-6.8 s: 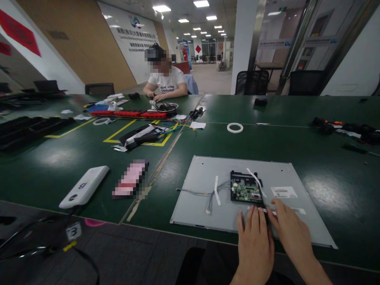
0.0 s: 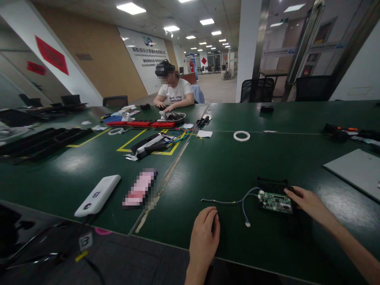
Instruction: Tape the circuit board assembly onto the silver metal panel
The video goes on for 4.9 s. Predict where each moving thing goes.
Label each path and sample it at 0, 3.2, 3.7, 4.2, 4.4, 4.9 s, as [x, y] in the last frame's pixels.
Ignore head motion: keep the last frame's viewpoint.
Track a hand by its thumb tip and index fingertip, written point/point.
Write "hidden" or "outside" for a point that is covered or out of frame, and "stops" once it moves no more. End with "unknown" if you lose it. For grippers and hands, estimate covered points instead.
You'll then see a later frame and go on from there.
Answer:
circuit board assembly in black bracket: [276, 203] [268, 213] stops
white tape strip: hidden hidden hidden hidden [239, 232] [257, 214]
left hand: [216, 218]/[219, 211] [266, 228]/[261, 205] [269, 227]/[261, 202] [264, 208]/[261, 190] [254, 203]/[253, 188] [253, 206]/[255, 225]

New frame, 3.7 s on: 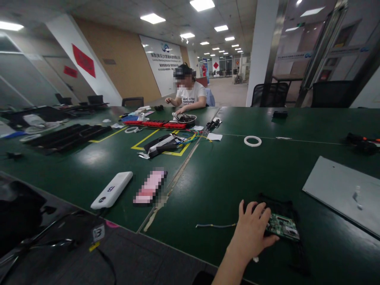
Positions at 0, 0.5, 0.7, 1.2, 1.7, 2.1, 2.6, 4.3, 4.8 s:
white tape strip: hidden hidden [250, 242] [271, 225] [276, 230] [265, 223] [259, 231] [241, 239] [244, 238]
white tape strip: [357, 196] [357, 196] [357, 196] [357, 196] [357, 196] [357, 196] [357, 196] [356, 190] outside
left hand: [283, 241]/[274, 212] [278, 220]/[274, 199] [266, 213]/[265, 196] [268, 217]/[269, 238] [259, 210]/[259, 231] [261, 214]/[260, 236] [261, 216]/[264, 211] [257, 214]/[259, 220] [263, 216]/[264, 221]

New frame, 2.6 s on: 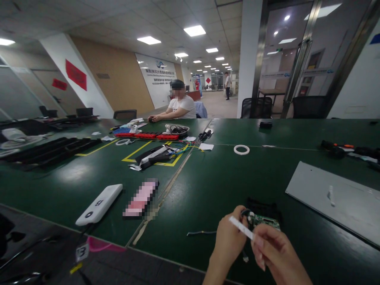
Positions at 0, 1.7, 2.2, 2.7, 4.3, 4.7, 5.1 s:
white tape strip: [242, 228] [231, 243] [234, 242] [238, 244] [226, 248] [236, 257] [238, 260]
white tape strip: [331, 195] [333, 191] [350, 184] [239, 220] [232, 234] [243, 242] [245, 245]
white tape strip: hidden hidden outside outside [346, 179] [251, 228] [252, 229]
left hand: [247, 218]/[250, 213] [245, 217]/[247, 223] [250, 219]/[252, 224] [260, 230]/[268, 228] [253, 228]/[258, 233] [262, 241]/[270, 235] [272, 247]/[278, 228]
right hand: [252, 237]/[250, 248] [336, 192]/[343, 201] [340, 180]/[339, 179] [257, 244]/[243, 229] [347, 199]/[340, 194] [251, 230]/[244, 212] [254, 229]/[262, 196]

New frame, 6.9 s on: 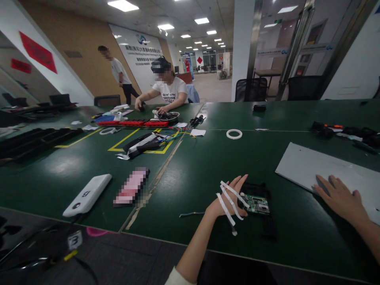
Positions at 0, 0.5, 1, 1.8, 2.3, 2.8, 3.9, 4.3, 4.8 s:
silver metal panel: [332, 177] [333, 180] [294, 199] [266, 203] [259, 199] stops
circuit board assembly in black bracket: [257, 204] [262, 202] [248, 191] [256, 193] [258, 193] stops
white tape strip: [226, 210] [216, 212] [204, 206] [221, 203] [227, 203] [229, 203] [231, 203] [229, 201] [227, 200]
white tape strip: [232, 202] [224, 203] [210, 194] [227, 195] [231, 196] [234, 196] [236, 195] [234, 193] [233, 192]
white tape strip: [235, 194] [229, 191] [215, 182] [230, 184] [234, 185] stops
left hand: [248, 217]/[246, 174] [250, 219]/[242, 168] [237, 205]/[228, 159] [249, 208]/[244, 168] [251, 207]/[245, 169] [253, 209]/[249, 170] [255, 209]/[249, 171] [255, 208]/[249, 167] [251, 207]/[248, 167]
right hand: [318, 189]/[320, 176] [309, 192]/[309, 178] [263, 215]/[260, 195] [322, 200]/[319, 190] [307, 200]/[305, 190] [306, 200]/[305, 190] [302, 201]/[303, 189] stops

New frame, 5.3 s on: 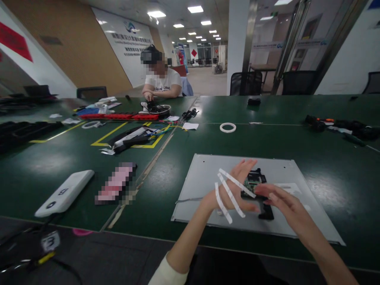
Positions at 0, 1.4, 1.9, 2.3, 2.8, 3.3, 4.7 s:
white tape strip: [222, 204] [237, 184] [237, 185] [237, 185] [235, 182] [237, 203] [206, 228]
white tape strip: [231, 195] [242, 177] [242, 178] [242, 178] [239, 175] [240, 190] [223, 187]
white tape strip: [237, 183] [260, 174] stops
left hand: [258, 214]/[254, 162] [255, 170]/[256, 165] [254, 172]/[257, 168] [255, 172]/[256, 167] [253, 170]/[255, 165] [261, 182]/[260, 166] [217, 192]/[222, 180]
right hand: [269, 197]/[259, 189] [265, 178]/[265, 179] [268, 181]/[268, 177] [269, 183]/[267, 176] [276, 185]/[275, 178] [257, 201]/[256, 195] [232, 199]/[227, 198]

